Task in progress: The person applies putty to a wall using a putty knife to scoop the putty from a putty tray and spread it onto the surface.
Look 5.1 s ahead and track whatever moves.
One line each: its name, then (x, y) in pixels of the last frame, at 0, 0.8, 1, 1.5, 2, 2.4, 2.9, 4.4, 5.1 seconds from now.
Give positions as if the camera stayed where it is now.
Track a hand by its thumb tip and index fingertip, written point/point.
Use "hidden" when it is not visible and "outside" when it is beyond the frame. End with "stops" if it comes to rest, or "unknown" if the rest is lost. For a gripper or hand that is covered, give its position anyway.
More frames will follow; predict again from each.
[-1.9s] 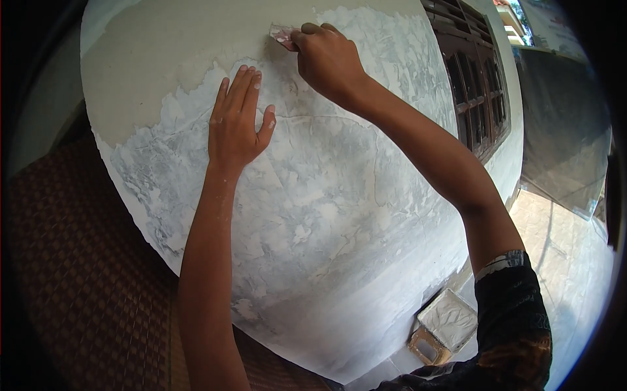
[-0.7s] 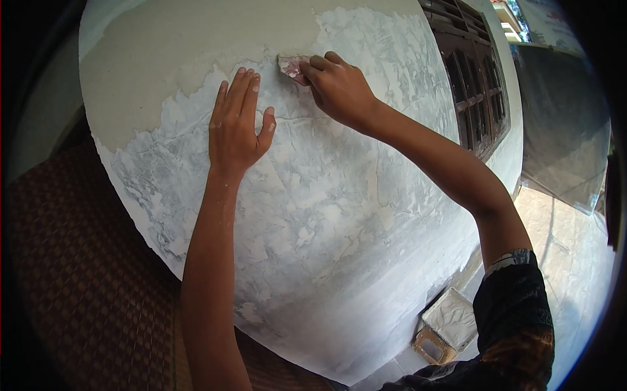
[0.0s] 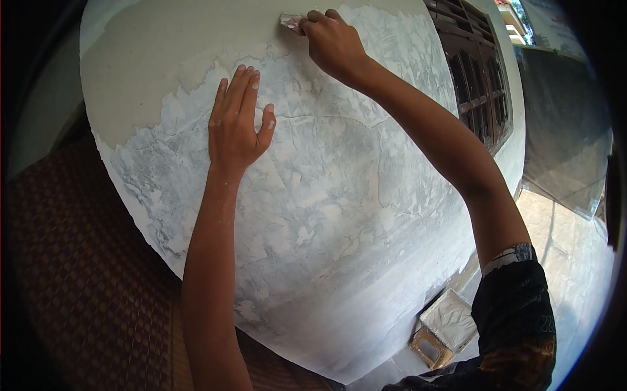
reddish flat putty knife: (292, 22) (310, 16) (312, 54) (306, 65) (304, 54) (317, 47) (315, 56) (325, 17) (296, 64)
right hand: (316, 39)/(305, 35) (331, 35)/(320, 27) (331, 69)/(323, 64) (325, 76)/(322, 72) (328, 66)/(317, 63) (337, 62)/(328, 60) (337, 66)/(329, 64) (340, 30)/(333, 29) (315, 74)/(305, 70)

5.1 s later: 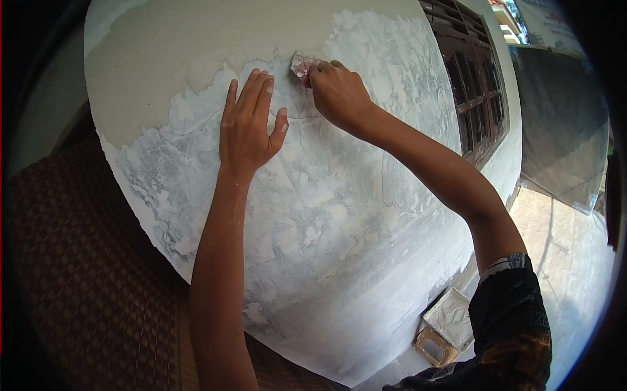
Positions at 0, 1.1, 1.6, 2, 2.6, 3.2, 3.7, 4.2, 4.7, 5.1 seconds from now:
reddish flat putty knife: (303, 67) (300, 20) (303, 46) (318, 34) (306, 81) (320, 22) (307, 42) (296, 81) (324, 54) (313, 65)
right hand: (321, 77)/(311, 73) (317, 33)/(310, 30) (321, 61)/(315, 58) (335, 50)/(327, 44) (321, 94)/(318, 88) (335, 43)/(328, 39) (324, 58)/(318, 55) (316, 91)/(315, 86) (342, 69)/(335, 63) (335, 82)/(326, 78)

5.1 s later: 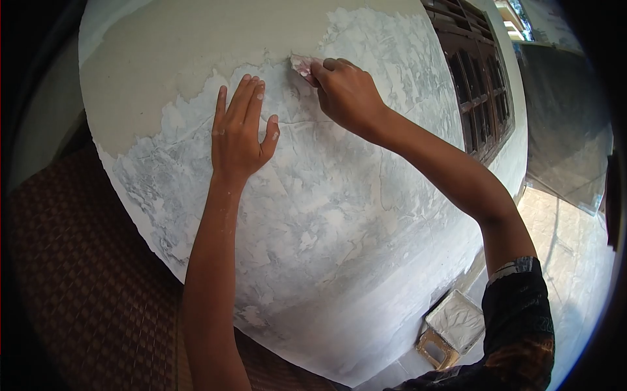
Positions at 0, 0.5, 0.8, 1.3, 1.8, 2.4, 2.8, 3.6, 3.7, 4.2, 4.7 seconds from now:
reddish flat putty knife: (304, 67) (297, 35) (274, 87) (268, 59) (299, 30) (307, 52) (313, 57) (422, 173) (439, 181) (457, 231) (457, 278)
left hand: (265, 115)/(260, 83) (251, 128)/(248, 93) (235, 132)/(231, 97) (236, 132)/(230, 99) unknown
right hand: (327, 84)/(318, 80) (310, 54)/(306, 51) (295, 104)/(288, 100) (287, 79)/(282, 74) (313, 44)/(308, 39) (318, 71)/(316, 69) (322, 75)/(321, 71) (431, 174)/(422, 171) (447, 180)/(437, 179) (463, 227)/(457, 229) (461, 275)/(457, 277)

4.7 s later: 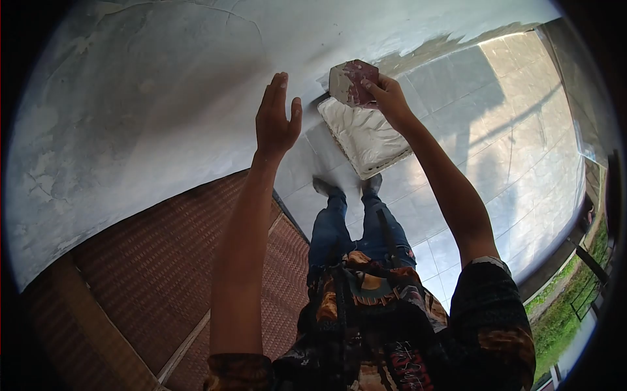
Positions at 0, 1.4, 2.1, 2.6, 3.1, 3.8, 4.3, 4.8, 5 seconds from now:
reddish flat putty knife: (354, 83) (345, 126) (349, 126) (363, 89) hidden hidden hidden hidden hidden
left hand: (297, 100)/(286, 76) (326, 136)/(320, 124) (312, 138)/(304, 124) (253, 117)/(229, 81) unknown
right hand: (363, 80)/(356, 80) (345, 126)/(344, 121) (353, 124)/(348, 123) (387, 89)/(365, 76) unknown

